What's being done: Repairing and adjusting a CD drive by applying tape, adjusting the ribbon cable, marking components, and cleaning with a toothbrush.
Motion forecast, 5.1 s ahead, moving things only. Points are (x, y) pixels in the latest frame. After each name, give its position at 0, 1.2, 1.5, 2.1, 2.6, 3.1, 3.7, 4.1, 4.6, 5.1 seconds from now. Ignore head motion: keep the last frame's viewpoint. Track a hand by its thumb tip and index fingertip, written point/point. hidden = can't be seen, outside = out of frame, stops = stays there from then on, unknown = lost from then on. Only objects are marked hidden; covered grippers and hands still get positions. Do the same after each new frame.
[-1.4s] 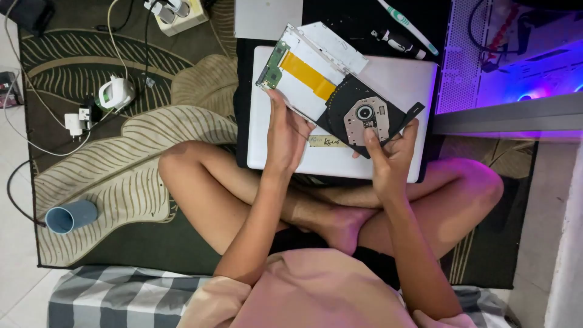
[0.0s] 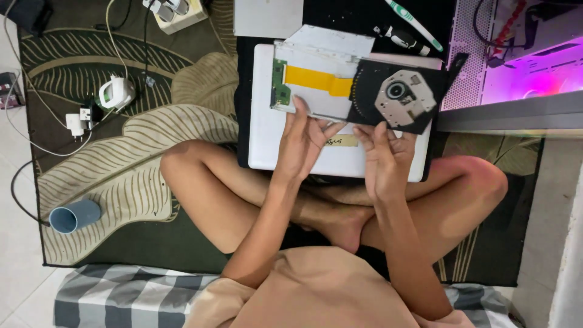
CD drive with yellow ribbon cable: (357, 88) (371, 87) (373, 92) (374, 95) (373, 97) (374, 92) (375, 96) (374, 96) (379, 93) (380, 96)
left hand: (298, 99)/(311, 80) (308, 93)/(315, 87) (311, 101)/(319, 90) (304, 105)/(324, 96) (310, 105)/(328, 101) (310, 105)/(322, 94) (308, 104)/(320, 97) (310, 103)/(321, 96) (322, 106)/(323, 104) (322, 109)/(303, 106)
right hand: (382, 126)/(395, 109) (384, 126)/(420, 104) (386, 126)/(421, 109) (386, 128)/(419, 112) (384, 129)/(415, 111) (389, 128)/(425, 109) (387, 127)/(421, 109) (387, 125)/(424, 107) (393, 126)/(434, 107) (394, 125)/(435, 108)

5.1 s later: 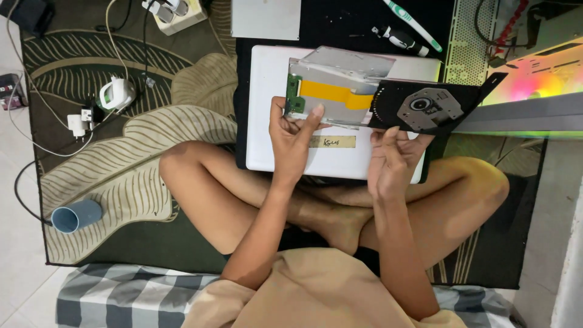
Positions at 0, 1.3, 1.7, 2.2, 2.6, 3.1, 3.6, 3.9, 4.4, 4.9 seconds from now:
CD drive with yellow ribbon cable: (377, 97) (376, 92) (372, 89) (368, 88) (347, 107) (350, 125) (351, 125) (354, 118) (360, 113) (361, 115)
left hand: (318, 111)/(300, 108) (316, 107)/(297, 107) (317, 108)/(294, 106) (315, 108)/(294, 109) (307, 125)/(284, 132) (296, 134)/(286, 129) (292, 117)/(279, 84) (300, 112)/(300, 76) (318, 94)/(328, 46) (315, 109)/(319, 64)
right hand: (392, 127)/(434, 109) (393, 128)/(426, 108) (392, 129)/(418, 109) (392, 126)/(413, 108) (378, 142)/(391, 125) (376, 159)/(390, 146) (384, 152)/(397, 138) (391, 143)/(400, 126) (392, 136)/(403, 123) (380, 148)/(394, 141)

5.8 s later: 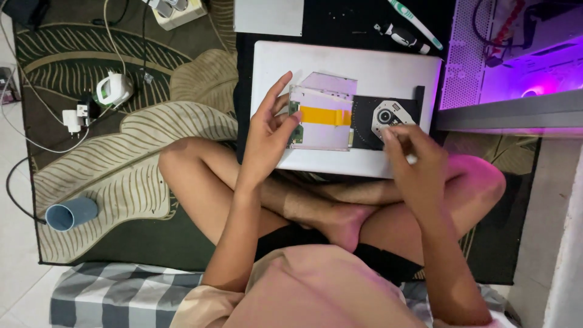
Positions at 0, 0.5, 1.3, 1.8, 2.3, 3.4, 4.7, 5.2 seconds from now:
left hand: (295, 114)/(289, 77) (301, 95)/(299, 80) (300, 98)/(296, 84) (298, 98)/(293, 85) (308, 100)/(292, 74) (313, 97)/(308, 78) stops
right hand: (385, 132)/(383, 129) (349, 102)/(346, 84) (352, 96)/(357, 94) (350, 97)/(352, 96) (344, 90)/(341, 73) (341, 96)/(339, 77) (338, 96)/(332, 75) (337, 100)/(330, 76)

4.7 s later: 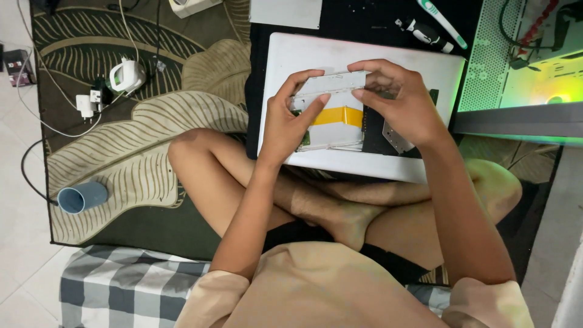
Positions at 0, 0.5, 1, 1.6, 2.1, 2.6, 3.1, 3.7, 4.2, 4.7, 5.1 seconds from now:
CD drive with yellow ribbon cable: (359, 115) (360, 116) (358, 117) (358, 118) (354, 126) (352, 129) (361, 119) stops
left hand: (326, 95)/(323, 75) (328, 96)/(324, 75) (325, 95)/(318, 72) (324, 96)/(308, 83) (322, 100)/(304, 89) (323, 101)/(301, 89) (328, 99)/(323, 91) (326, 98)/(321, 92) (333, 101)/(329, 83) (331, 102)/(330, 91) (331, 100)/(331, 92)
right hand: (354, 93)/(348, 71) (352, 98)/(347, 72) (339, 84)/(344, 76) (340, 85)/(345, 79) (325, 96)/(320, 83) (318, 95)/(320, 86) (361, 87)/(363, 76) (358, 79)/(362, 77) (360, 96)/(354, 82) (357, 90)/(359, 81) (358, 92)/(356, 85)

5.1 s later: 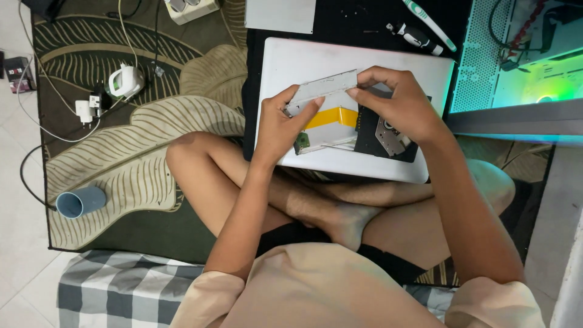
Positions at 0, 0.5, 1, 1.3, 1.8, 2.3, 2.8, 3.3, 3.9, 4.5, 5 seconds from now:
black and white screwdriver: (416, 38) (416, 38) (416, 38) (416, 38) (416, 38) (416, 38) (416, 38) (416, 38) (416, 38) (418, 37) (429, 25)
left hand: (325, 102)/(325, 94) (326, 100)/(326, 93) (326, 100)/(325, 94) (322, 96)/(313, 109) (319, 97)/(317, 79) (328, 97)/(323, 95) (319, 95)/(316, 72) (317, 158)/(317, 93) (316, 150)/(306, 86) (320, 157)/(297, 83) (309, 158)/(290, 83)
right hand: (351, 94)/(350, 87) (340, 100)/(338, 93) (346, 97)/(345, 90) (354, 138)/(368, 80) (367, 154)/(385, 100) (375, 157)/(383, 97) (382, 159)/(381, 99) (382, 156)/(381, 95) (391, 157)/(387, 96) (422, 48)/(426, 33) (423, 36)/(431, 18)

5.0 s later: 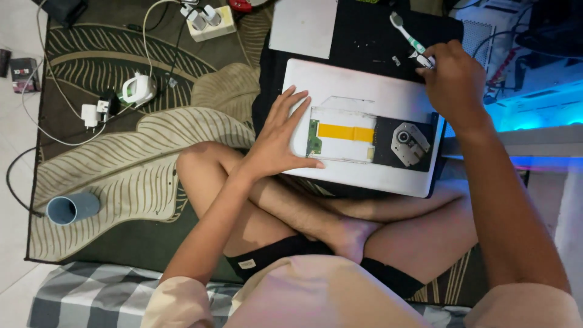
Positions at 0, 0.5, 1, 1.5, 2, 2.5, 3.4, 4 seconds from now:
black and white screwdriver: (427, 61) (377, 87) (341, 102) (346, 129) (469, 222) (458, 223) (465, 226) (413, 218)
left hand: (323, 168)/(311, 98) (325, 162)/(315, 102) (327, 165)/(315, 103) (315, 135)/(312, 137) (315, 103)/(315, 104) (392, 51)/(393, 43) (358, 60)/(364, 53) (354, 204)/(355, 205)
right hand: (421, 69)/(429, 55) (355, 96)/(411, 59) (329, 110)/(362, 78) (336, 135)/(382, 115) (452, 216)/(501, 226) (444, 220)/(483, 221) (452, 220)/(493, 227) (395, 218)/(449, 218)

